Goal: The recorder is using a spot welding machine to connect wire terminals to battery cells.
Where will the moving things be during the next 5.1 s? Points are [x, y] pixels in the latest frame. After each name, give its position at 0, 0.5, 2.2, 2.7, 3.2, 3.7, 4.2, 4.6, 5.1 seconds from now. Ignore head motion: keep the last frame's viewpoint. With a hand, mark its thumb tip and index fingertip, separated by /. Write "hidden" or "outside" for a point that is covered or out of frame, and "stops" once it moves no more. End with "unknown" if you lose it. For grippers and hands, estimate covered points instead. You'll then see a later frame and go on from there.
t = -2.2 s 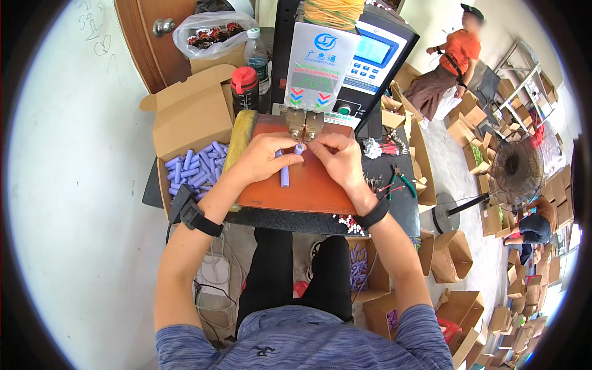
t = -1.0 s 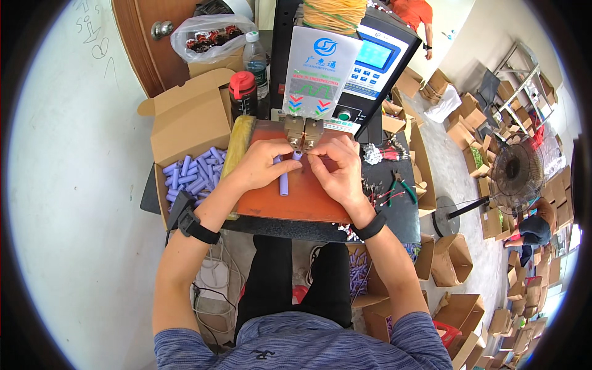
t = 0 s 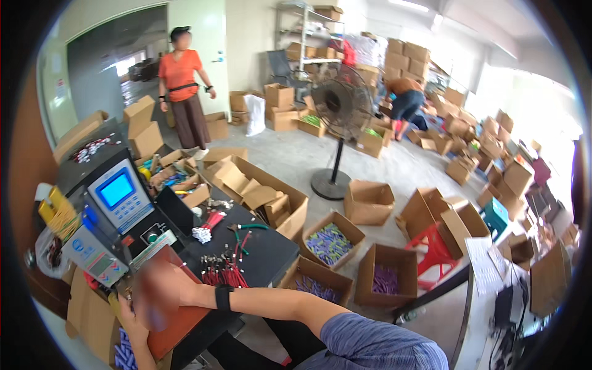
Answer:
purple battery cell: hidden hidden [155, 295] [155, 294] [155, 293] [157, 294] [221, 282] hidden hidden
purple battery cell: [152, 325] [152, 325] [152, 325] [152, 325] [152, 325] [152, 325] [142, 305] [142, 311] [150, 311]
red and black wire lead: hidden hidden [154, 287] [155, 289] [156, 287] [159, 282] [222, 269] hidden hidden
left hand: [137, 300]/[130, 290] [150, 308]/[141, 297] [161, 302]/[154, 293] [161, 300]/[155, 292] [161, 300]/[154, 288] [164, 306]/[149, 303] [154, 302]/[148, 302] [155, 306]/[149, 301] [153, 311]/[148, 306]
right hand: [153, 285]/[155, 279] [152, 288]/[149, 280] [156, 288]/[155, 284] [156, 290]/[156, 287] [156, 289]/[157, 286] [158, 285]/[157, 282] [225, 273]/[225, 273] [272, 257]/[274, 254] [243, 248]/[250, 251]

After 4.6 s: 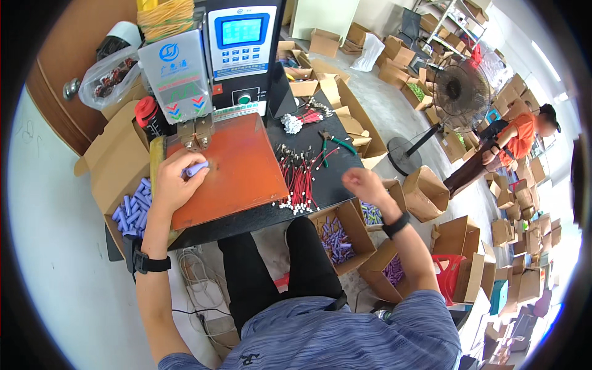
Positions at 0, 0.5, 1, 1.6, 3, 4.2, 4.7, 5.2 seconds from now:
red and black wire lead: hidden hidden [326, 149] [292, 127] [224, 130] [226, 129] [222, 136] [225, 134]
right hand: [346, 183]/[348, 181] [321, 159]/[325, 166] [325, 148]/[325, 156] [298, 140]/[291, 134] [228, 139]/[228, 134] [227, 137]/[229, 134] [223, 142]/[227, 139] [225, 141]/[228, 136]

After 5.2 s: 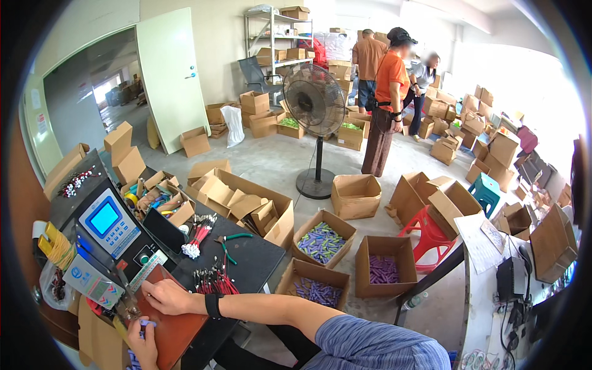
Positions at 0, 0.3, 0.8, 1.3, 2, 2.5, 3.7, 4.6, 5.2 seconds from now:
purple battery cell: [148, 324] [148, 322] [147, 330] [151, 317] [152, 312] [152, 313] [137, 322] [145, 325] [140, 325]
red and black wire lead: [146, 292] [145, 297] [147, 300] [149, 304] [151, 305] [150, 305] hidden [143, 314] hidden
right hand: [150, 298]/[149, 293] [149, 299]/[149, 296] [148, 305]/[148, 302] [151, 303]/[152, 300] [153, 307]/[153, 304] [153, 308]/[153, 305] [147, 304]/[147, 300] [148, 313]/[150, 311] [151, 320]/[148, 306]

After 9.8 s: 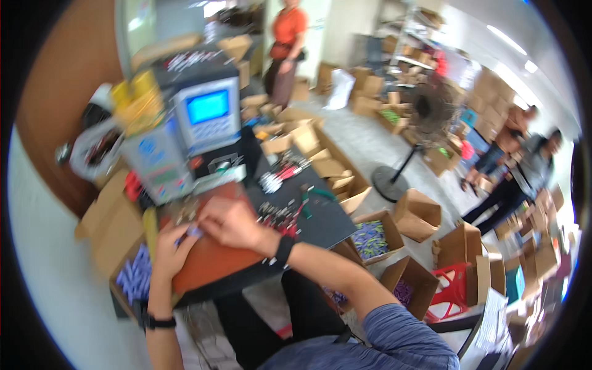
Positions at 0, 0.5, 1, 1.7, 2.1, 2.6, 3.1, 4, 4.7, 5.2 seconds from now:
purple battery cell: [194, 232] [201, 226] [202, 222] [203, 224] [206, 222] [346, 247] hidden hidden hidden hidden
purple battery cell: [179, 242] [188, 237] [188, 234] [189, 233] [182, 230] [171, 224] [170, 228] [185, 237] [189, 224] [189, 226]
red and black wire lead: [202, 219] [207, 217] [208, 217] [211, 216] [214, 210] [354, 237] hidden hidden hidden hidden
left hand: [198, 235]/[197, 223] [203, 232]/[202, 222] [203, 230]/[203, 222] [203, 229]/[202, 224] [192, 227]/[192, 218] [179, 217]/[182, 212] [181, 224]/[184, 217] [188, 220]/[192, 222] [193, 223]/[192, 227] [196, 224]/[193, 223]
right hand: [206, 222]/[208, 219] [211, 219]/[207, 215] [210, 219]/[207, 215] [209, 218]/[209, 215] [214, 211]/[212, 207] [352, 238]/[351, 237] [302, 244]/[313, 239] [297, 214]/[303, 213] [296, 187]/[304, 187] [296, 178]/[301, 178]

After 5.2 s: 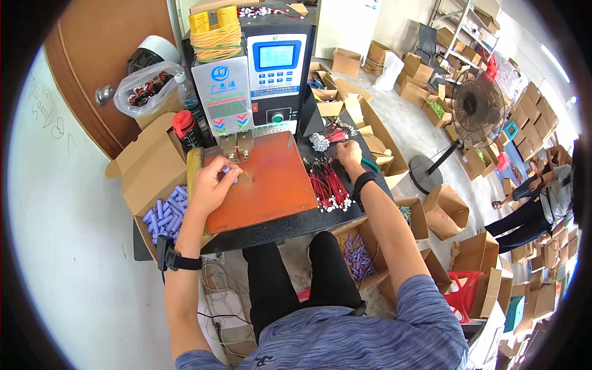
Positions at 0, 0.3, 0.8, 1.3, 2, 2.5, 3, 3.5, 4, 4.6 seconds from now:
purple battery cell: [229, 173] [226, 174] [226, 172] [231, 176] [240, 173] [239, 175] [245, 169] stops
red and black wire lead: [335, 155] [339, 155] [343, 160] [329, 152] [259, 157] [256, 161] stops
left hand: [237, 171]/[234, 171] [234, 174]/[232, 172] [235, 177]/[234, 171] [241, 182]/[241, 171] [246, 179]/[245, 168] [243, 176]/[242, 167] [246, 177]/[247, 164] stops
right hand: [336, 146]/[340, 146] [354, 138]/[352, 142] [353, 145]/[350, 146] [339, 134]/[330, 133] [261, 152]/[262, 154] [260, 157]/[258, 156] [258, 159]/[257, 159] [256, 163]/[255, 162] stops

